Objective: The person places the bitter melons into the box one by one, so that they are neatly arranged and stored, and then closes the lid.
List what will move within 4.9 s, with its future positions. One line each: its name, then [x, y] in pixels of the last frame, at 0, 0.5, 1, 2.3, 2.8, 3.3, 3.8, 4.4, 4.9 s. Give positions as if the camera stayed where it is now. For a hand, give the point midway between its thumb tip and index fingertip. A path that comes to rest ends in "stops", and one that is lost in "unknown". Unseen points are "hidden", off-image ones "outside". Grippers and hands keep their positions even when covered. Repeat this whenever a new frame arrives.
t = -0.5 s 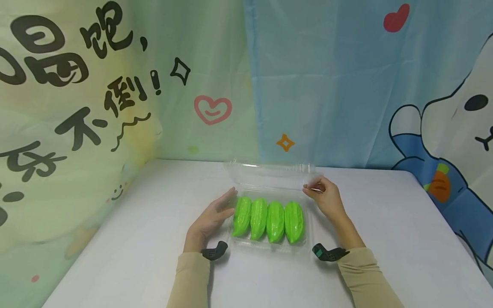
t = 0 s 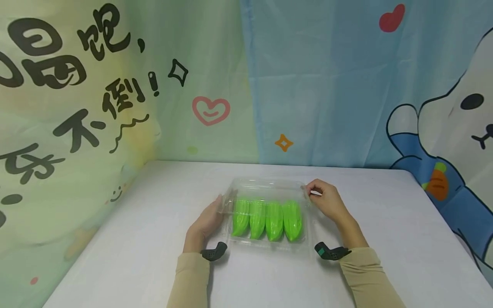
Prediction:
left hand: [235, 193] [240, 190] [239, 193] [234, 215] [233, 217] [232, 233] stops
right hand: [311, 192] [311, 197] [310, 201] [311, 215] [314, 225] [313, 234] [312, 247] stops

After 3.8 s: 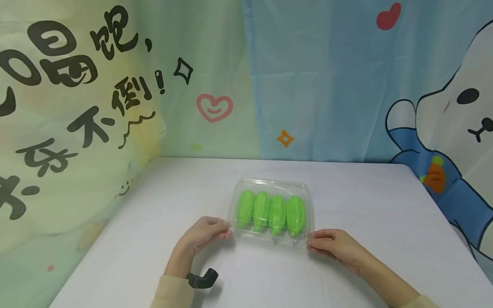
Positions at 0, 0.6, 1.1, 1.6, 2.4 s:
right hand: [313, 237] [312, 236] [312, 235] [313, 232] [318, 227]

